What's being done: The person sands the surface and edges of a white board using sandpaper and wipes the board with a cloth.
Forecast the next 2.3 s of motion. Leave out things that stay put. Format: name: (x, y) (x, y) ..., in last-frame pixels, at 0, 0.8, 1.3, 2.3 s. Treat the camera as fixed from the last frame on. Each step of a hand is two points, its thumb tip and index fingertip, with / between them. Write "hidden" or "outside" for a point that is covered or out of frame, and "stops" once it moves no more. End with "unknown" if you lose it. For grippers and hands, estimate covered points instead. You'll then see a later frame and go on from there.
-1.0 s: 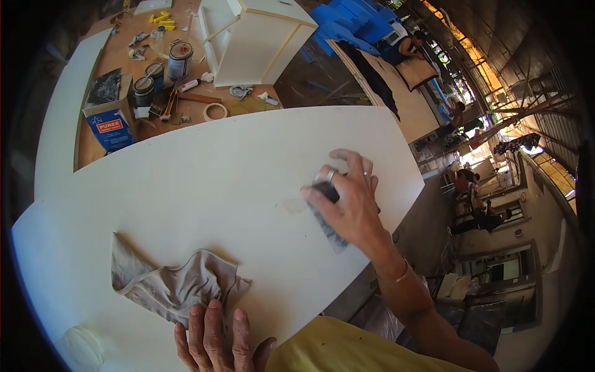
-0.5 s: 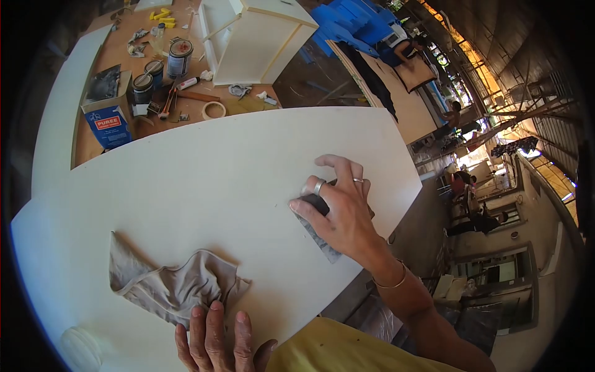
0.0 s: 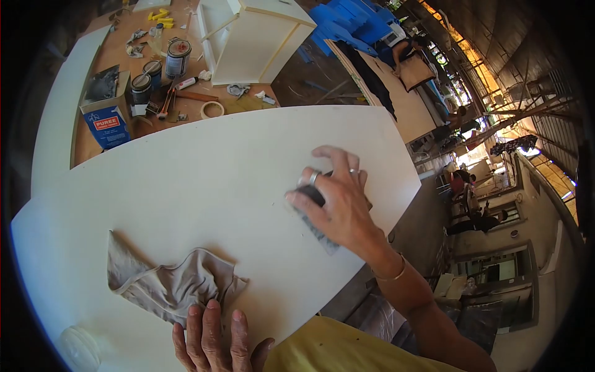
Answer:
dark sanding block with gray sandpaper: (315, 210) (327, 216) (332, 214) (306, 205)
right hand: (293, 201)/(303, 182) (309, 200)/(321, 185) (310, 207)/(320, 190) (288, 196)/(294, 174)

